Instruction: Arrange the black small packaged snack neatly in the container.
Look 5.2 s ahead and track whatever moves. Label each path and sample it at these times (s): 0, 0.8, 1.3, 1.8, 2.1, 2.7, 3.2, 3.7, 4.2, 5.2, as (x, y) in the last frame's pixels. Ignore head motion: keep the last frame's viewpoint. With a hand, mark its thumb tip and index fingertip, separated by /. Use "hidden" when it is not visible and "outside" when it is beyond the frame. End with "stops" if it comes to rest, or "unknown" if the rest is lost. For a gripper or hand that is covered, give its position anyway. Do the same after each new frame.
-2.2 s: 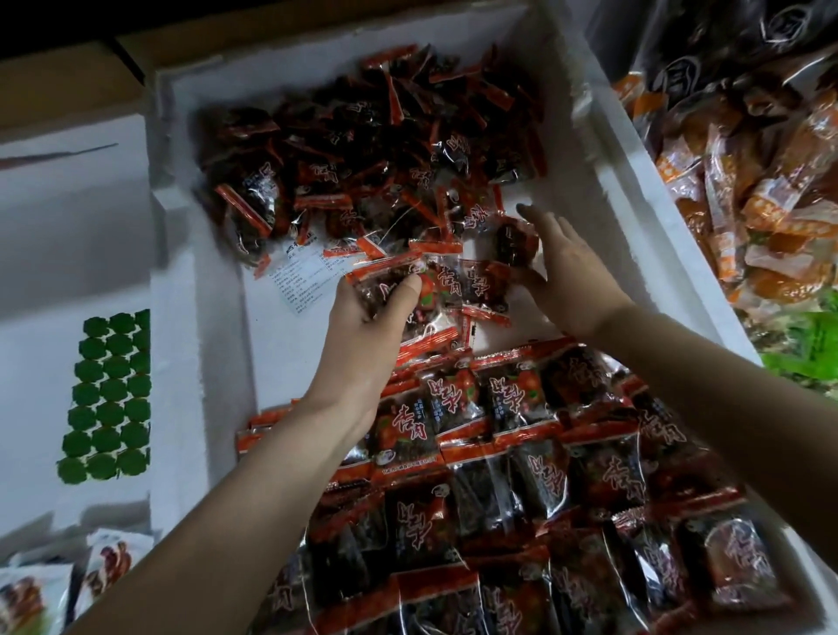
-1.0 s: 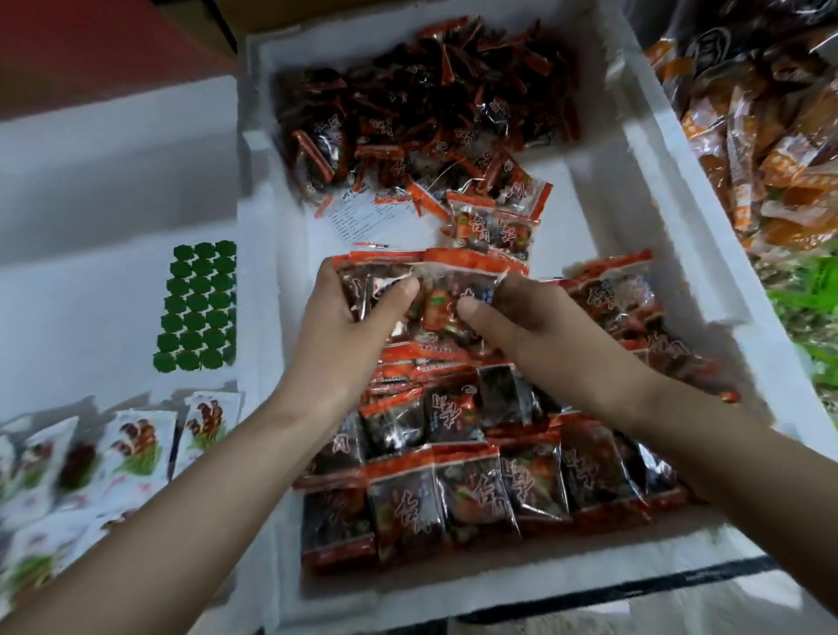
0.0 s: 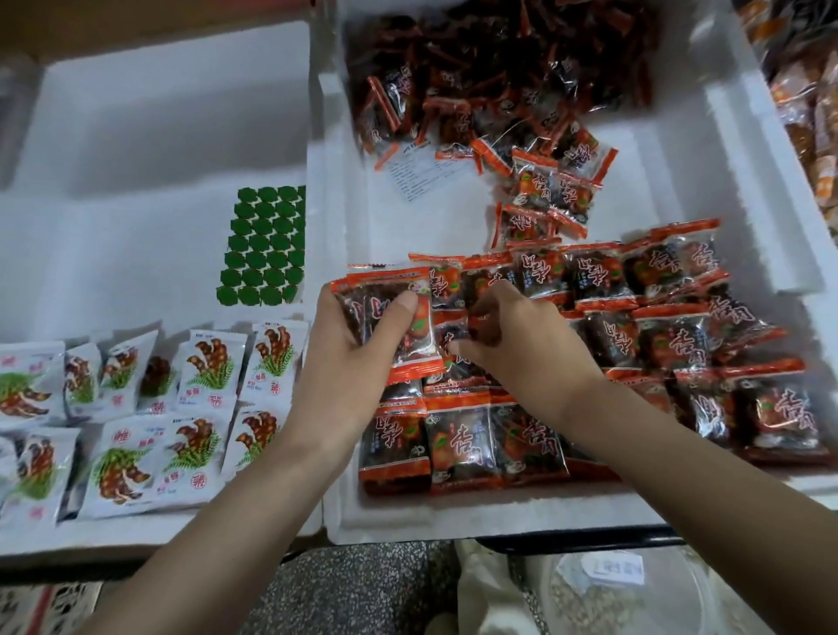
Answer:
black snack packet with red edges: (390, 321) (513, 351) (503, 344) (511, 339) stops
black snack packet with red edges: hidden (409, 313) (363, 356) (385, 366) stops
black snack packet with red edges: hidden hidden (455, 332) (560, 306) (624, 290) (573, 335) (563, 344) (569, 326) stops
black snack packet with red edges: (572, 200) (572, 200) (572, 200) (572, 200) (572, 200) (572, 200) (572, 200) (573, 197) (586, 202) (654, 304)
black snack packet with red edges: (533, 182) (533, 182) (533, 182) (533, 182) (533, 182) (533, 182) (533, 182) (533, 182) (560, 187) (597, 238)
left hand: (416, 291)/(397, 280) (420, 272)/(423, 270) (453, 291)/(457, 282) (553, 309)/(522, 300) (572, 337)/(573, 296) (522, 385)/(528, 351) (515, 387)/(516, 350) (530, 218)/(522, 196) (560, 188)/(536, 179) (620, 246)/(593, 249)
right hand: (448, 335)/(473, 304) (528, 343)/(541, 343) (509, 345)/(538, 337) (604, 315)/(576, 310) (650, 282)/(635, 277) (559, 313)/(547, 271) (550, 383)/(533, 315) (587, 207)/(599, 167) (566, 211)/(585, 181) (654, 302)/(669, 299)

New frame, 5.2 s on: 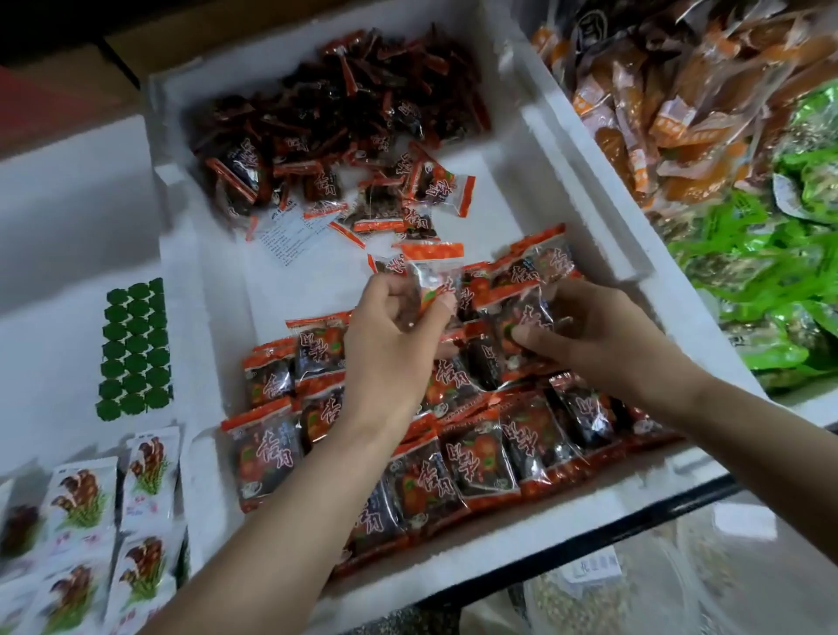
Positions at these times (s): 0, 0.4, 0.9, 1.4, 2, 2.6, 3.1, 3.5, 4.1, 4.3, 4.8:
black snack packet with red edges: (516, 322) (481, 346) (489, 352) (497, 357) (497, 357) (497, 357) (497, 357) (497, 357) (497, 357) (497, 357) hidden
black snack packet with red edges: (432, 280) (425, 299) (488, 321) (537, 327) (548, 333) stops
black snack packet with red edges: (401, 267) (401, 267) (401, 267) (401, 267) (401, 267) (401, 267) (404, 264) (380, 232) (527, 261) (544, 273) (521, 312)
black snack packet with red edges: (419, 224) (419, 224) (419, 224) (419, 224) (419, 224) (419, 224) (414, 214) (449, 174) (608, 304) (609, 308) (590, 321)
left hand: (452, 284)/(431, 292) (438, 306)/(415, 313) (489, 322)/(485, 311) (495, 378)/(499, 343) (492, 380)/(493, 363) (395, 255)/(370, 238) (400, 259)/(391, 252) (374, 227)/(368, 206) (514, 265)/(506, 252) (536, 279)/(519, 265) (527, 307)/(505, 300)
right hand: (505, 325)/(525, 315) (488, 329)/(507, 341) (509, 302)/(508, 331) (549, 313)/(556, 292) (545, 353)/(533, 293) (437, 228)/(444, 212) (405, 221)/(417, 228) (458, 184)/(455, 194) (619, 303)/(623, 275) (621, 314)/(634, 283) (630, 390)/(597, 323)

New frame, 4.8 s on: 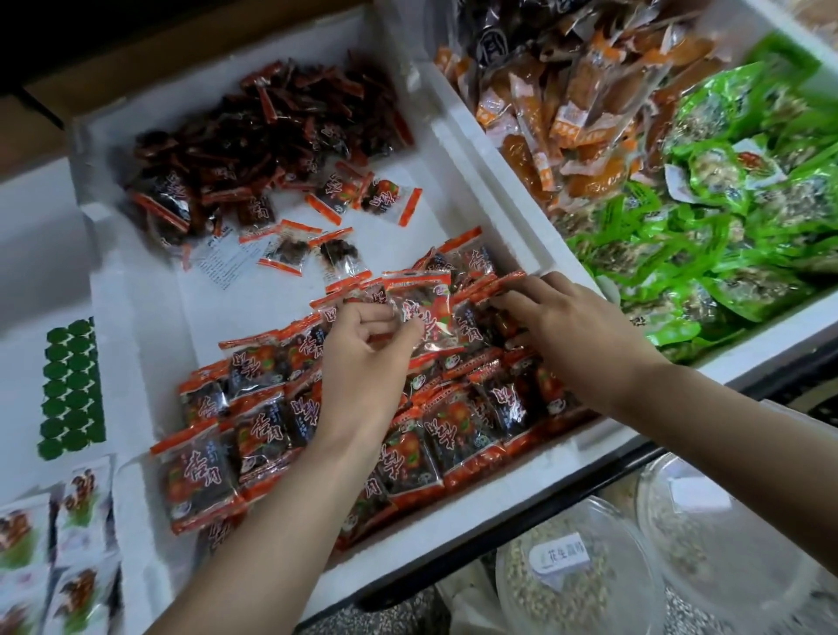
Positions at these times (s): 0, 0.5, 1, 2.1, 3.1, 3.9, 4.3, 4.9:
black snack packet with red edges: (422, 312) (480, 290) (458, 242) (469, 255) (465, 260) (449, 280) (449, 280) hidden
black snack packet with red edges: (389, 200) (389, 200) (389, 200) (389, 200) (389, 200) (384, 201) (388, 206) (431, 206)
black snack packet with red edges: (340, 258) (340, 258) (340, 258) (340, 258) (340, 258) (345, 261) (339, 249) (387, 290)
left hand: (425, 307)/(405, 302) (470, 303)/(458, 287) (452, 292)/(462, 276) (437, 286)/(438, 235) (453, 287)/(427, 245) (356, 259)/(334, 213) (357, 248)/(332, 223) (391, 285)/(384, 267)
right hand: (546, 376)/(508, 316) (471, 298)/(465, 260) (460, 219)/(447, 200) (462, 229)/(445, 214) (452, 257)/(438, 226) (381, 229)/(375, 176) (387, 215)/(396, 193) (411, 162)/(421, 185)

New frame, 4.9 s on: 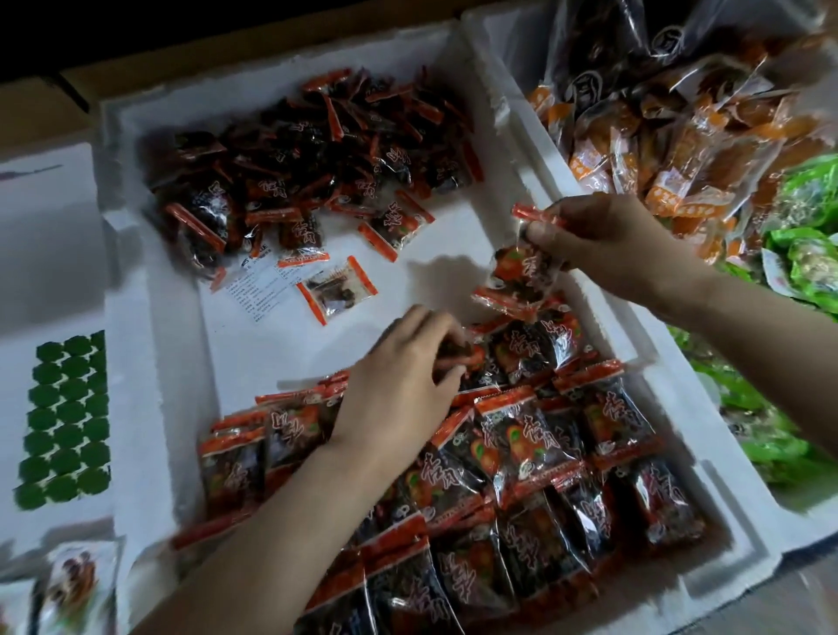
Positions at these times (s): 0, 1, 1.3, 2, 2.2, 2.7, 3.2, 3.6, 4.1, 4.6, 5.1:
black snack packet with red edges: (521, 268) (505, 350) (511, 351) (509, 352) (509, 352) hidden hidden hidden hidden hidden hidden
black snack packet with red edges: (337, 289) (337, 289) (337, 289) (346, 295) (341, 298) (218, 327) (64, 463) (47, 493) (172, 448) (279, 429) (288, 411)
black snack packet with red edges: (397, 224) (397, 224) (397, 224) (384, 260) (391, 279) (336, 283) (247, 430) (225, 453) (233, 450) (241, 448) (249, 446)
left hand: (474, 361)/(470, 340) (484, 379)/(455, 300) (486, 373)/(459, 300) (354, 313)/(335, 280) (355, 302)/(344, 291) (240, 321)/(222, 320) (111, 397)/(117, 427) (83, 465)/(102, 413) (204, 449)/(158, 379) (283, 443)/(238, 371) (251, 435)/(254, 382)
right hand: (522, 226)/(524, 251) (489, 304)/(471, 299) (471, 296)/(457, 284) (378, 286)/(377, 226) (383, 302)/(386, 247) (294, 286)/(317, 259) (219, 408)/(241, 406) (209, 425)/(223, 407) (157, 424)/(198, 433) (268, 470)/(240, 409) (301, 385)/(303, 377)

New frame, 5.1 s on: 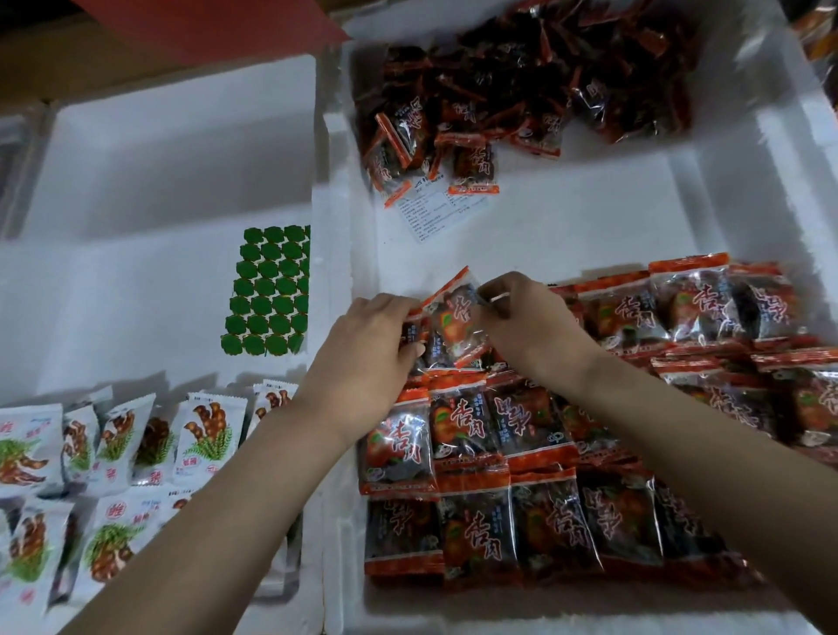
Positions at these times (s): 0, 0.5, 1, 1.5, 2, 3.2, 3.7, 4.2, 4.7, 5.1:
black snack packet with red edges: (456, 321) (453, 339) (459, 343) stops
black snack packet with red edges: (416, 343) (410, 343) (396, 347) stops
black snack packet with red edges: (473, 168) (473, 168) (473, 168) (464, 174) (472, 200) (523, 237) (537, 239) stops
black snack packet with red edges: hidden hidden hidden hidden (479, 183) (534, 207) (520, 326) (513, 336) (524, 331) hidden
black snack packet with red edges: hidden hidden hidden (406, 134) (432, 201) (416, 197) (431, 236) (437, 249) (466, 255) (569, 278)
left hand: (422, 333)/(428, 288) (425, 334)/(424, 281) (426, 263)/(424, 216) (418, 154)/(390, 112) (437, 217)/(425, 200) (418, 200)/(410, 192) (430, 243)/(427, 234) (438, 254)/(432, 244) (483, 264)/(472, 251) (588, 310)/(565, 260)
right hand: (473, 299)/(474, 294) (455, 353)/(450, 271) (490, 229)/(499, 173) (455, 155)/(452, 93) (477, 217)/(466, 174) (527, 188)/(525, 199) (495, 296)/(495, 299) (492, 298)/(496, 307) (544, 224)/(521, 235) (593, 262)/(574, 256)

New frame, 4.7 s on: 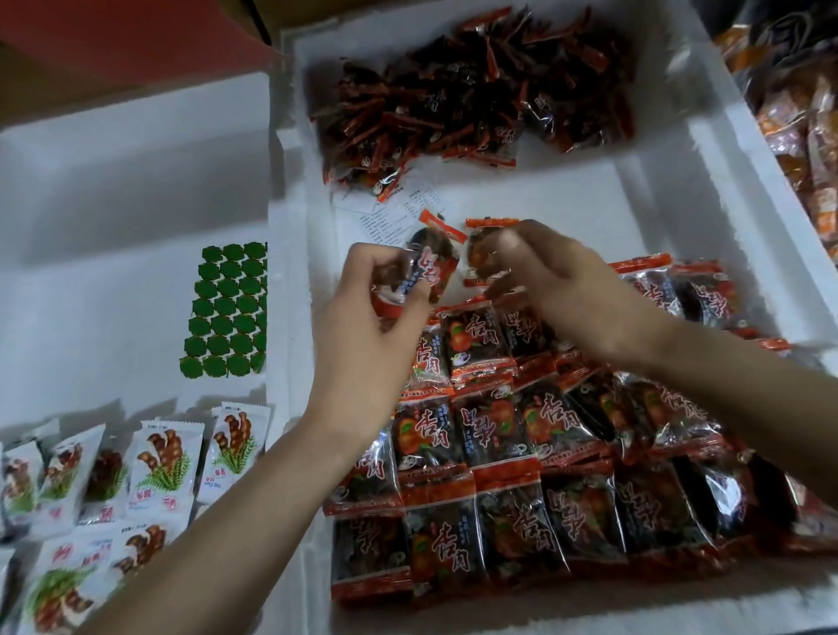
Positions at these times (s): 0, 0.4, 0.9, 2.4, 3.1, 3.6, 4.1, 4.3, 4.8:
black snack packet with red edges: (490, 249) (490, 249) (490, 249) (490, 249) (490, 249) (490, 249) (485, 255) (482, 247) (460, 237)
black snack packet with red edges: (422, 264) (524, 283) (502, 323) (520, 291) (513, 323) (520, 334) stops
black snack packet with red edges: (371, 292) (371, 292) (371, 292) (371, 292) (371, 292) (371, 292) (387, 288) (393, 288) (406, 287)
left hand: (433, 274)/(421, 261) (535, 314)/(513, 266) (485, 358)/(481, 281) (503, 292)/(504, 247) (473, 351)/(452, 282) (468, 313)/(451, 263) (395, 286)/(382, 238) (405, 285)/(390, 242) (402, 307)/(391, 269)
right hand: (491, 232)/(473, 243) (541, 267)/(523, 262) (511, 292)/(490, 287) (519, 269)/(517, 268) (494, 326)/(477, 263) (500, 279)/(490, 227) (466, 264)/(479, 217) (462, 253)/(471, 214) (452, 232)/(461, 205)

